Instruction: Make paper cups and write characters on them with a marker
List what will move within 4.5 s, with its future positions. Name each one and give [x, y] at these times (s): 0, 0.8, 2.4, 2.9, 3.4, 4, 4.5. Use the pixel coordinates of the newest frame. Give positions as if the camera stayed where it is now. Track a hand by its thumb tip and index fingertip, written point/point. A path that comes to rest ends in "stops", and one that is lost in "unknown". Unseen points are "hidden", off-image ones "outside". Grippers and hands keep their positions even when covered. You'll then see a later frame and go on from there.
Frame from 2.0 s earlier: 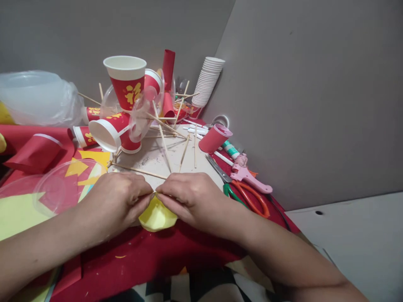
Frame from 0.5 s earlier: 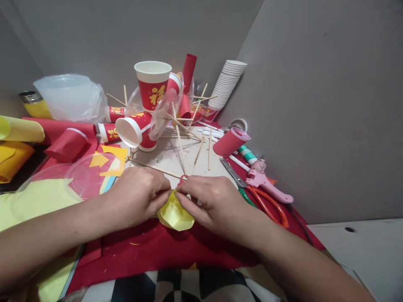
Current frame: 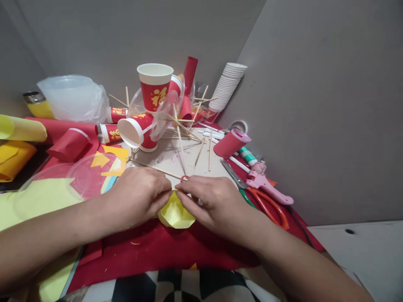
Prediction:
yellow handmade paper cup: [176, 212] [176, 210] [177, 208] [179, 209] [181, 192] [185, 183] [172, 180]
left hand: [168, 190]/[164, 199] [167, 192]/[163, 200] [172, 192]/[166, 195] [173, 190]/[166, 198] [178, 163]/[179, 172] [184, 187]/[189, 150] [182, 190]/[176, 193]
right hand: [179, 192]/[178, 198] [180, 193]/[178, 200] [183, 189]/[180, 195] [182, 189]/[181, 198] [191, 172]/[187, 179] [193, 166]/[192, 170] [241, 151]/[237, 155]

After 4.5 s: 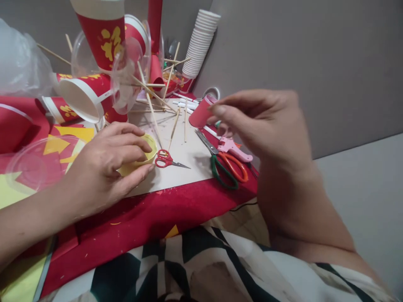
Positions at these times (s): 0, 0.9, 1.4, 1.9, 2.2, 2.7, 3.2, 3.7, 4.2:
red handmade paper cup with pink base: [202, 112] [202, 112] [203, 108] [201, 109] [199, 98] [197, 80] [191, 86] stops
left hand: [152, 164]/[146, 169] [147, 165]/[137, 172] [147, 168]/[140, 172] [146, 168]/[140, 173] [147, 166]/[140, 171] [146, 165]/[140, 170] [144, 163]/[138, 168] [150, 166]/[145, 162] [148, 164]/[144, 160]
right hand: [209, 114]/[205, 120] [227, 90]/[221, 91] [205, 94]/[202, 94] [209, 103]/[205, 103] [209, 94]/[208, 93] [206, 75]/[209, 78] [207, 88]/[210, 91] [210, 136]/[211, 136] [216, 121]/[215, 120]

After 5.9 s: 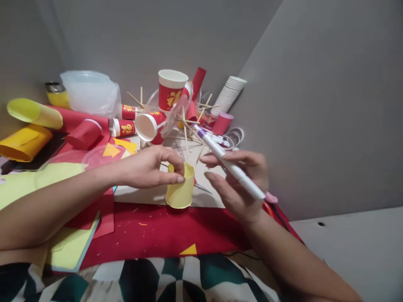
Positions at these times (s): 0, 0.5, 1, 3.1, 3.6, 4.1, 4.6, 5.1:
yellow handmade paper cup: [180, 186] [187, 193] [197, 175] [170, 171] [169, 182] [172, 181] [171, 182] [176, 194]
white marker with purple tip: [229, 164] [214, 176] [242, 167] [261, 171] [245, 163] [243, 194] [249, 207] [222, 189]
left hand: [185, 181]/[181, 183] [194, 185]/[193, 187] [196, 166]/[188, 147] [168, 181]/[158, 183] [170, 180]/[164, 184] [169, 178]/[176, 182] [171, 181]/[174, 185] [180, 194]/[178, 199]
right hand: [205, 174]/[224, 159] [196, 182]/[205, 171] [215, 170]/[235, 161] [278, 185]/[232, 162] [261, 157]/[244, 157] [210, 182]/[202, 171] [195, 187]/[192, 180] [190, 175]/[188, 161]

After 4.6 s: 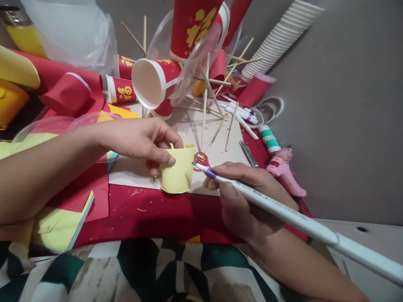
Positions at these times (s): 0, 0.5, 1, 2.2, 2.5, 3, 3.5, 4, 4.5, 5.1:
yellow handmade paper cup: [178, 169] [184, 188] [193, 186] [176, 165] [179, 171] [180, 173] [179, 177] stops
white marker with purple tip: [293, 218] [251, 187] [273, 178] [281, 209] [293, 212] [312, 218] [280, 213] [271, 225] [267, 229] [264, 227]
left hand: [178, 168]/[182, 173] [190, 188]/[186, 195] [192, 170]/[191, 173] [179, 164]/[184, 166] [183, 167]/[189, 170] [184, 171]/[190, 172] [182, 170]/[191, 176] [182, 168]/[187, 180] [181, 167]/[188, 180] [183, 174]/[188, 182]
right hand: [212, 181]/[209, 170] [208, 163]/[207, 142] [226, 156]/[222, 136] [203, 180]/[206, 169] [206, 178]/[208, 172] [207, 185]/[205, 184] [203, 180]/[204, 174] [200, 182]/[196, 180] [199, 182]/[196, 181] [192, 182]/[193, 181]

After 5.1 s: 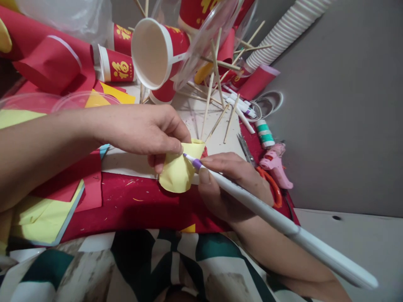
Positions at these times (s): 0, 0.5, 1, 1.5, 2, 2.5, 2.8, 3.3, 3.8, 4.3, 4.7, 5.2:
white marker with purple tip: [275, 218] [274, 218] [273, 218] [288, 229] [280, 233] [277, 233] [275, 230] [278, 229] [283, 227] [287, 226] stops

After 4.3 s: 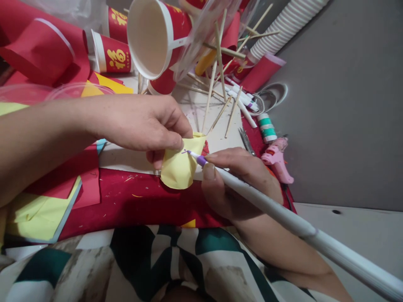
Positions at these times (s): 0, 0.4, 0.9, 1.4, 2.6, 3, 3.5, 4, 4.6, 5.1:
white marker with purple tip: [295, 223] [294, 223] [295, 223] [294, 223] [282, 226] [281, 226] [277, 232] [274, 220] [282, 214] [280, 212]
left hand: [184, 154]/[185, 164] [185, 154]/[187, 165] [183, 154]/[188, 165] [183, 153]/[184, 165] [178, 152]/[181, 162] [178, 152]/[179, 161] [178, 154]/[183, 169] [176, 150]/[181, 162] [177, 148]/[179, 158] [177, 146]/[180, 158]
right hand: [204, 166]/[204, 167] [205, 167]/[203, 168] [204, 166]/[202, 169] [202, 169]/[200, 170] [199, 174]/[195, 175] [196, 176]/[192, 177] [205, 187]/[202, 187] [215, 185]/[214, 184] [211, 176]/[212, 171] [213, 178]/[214, 173]

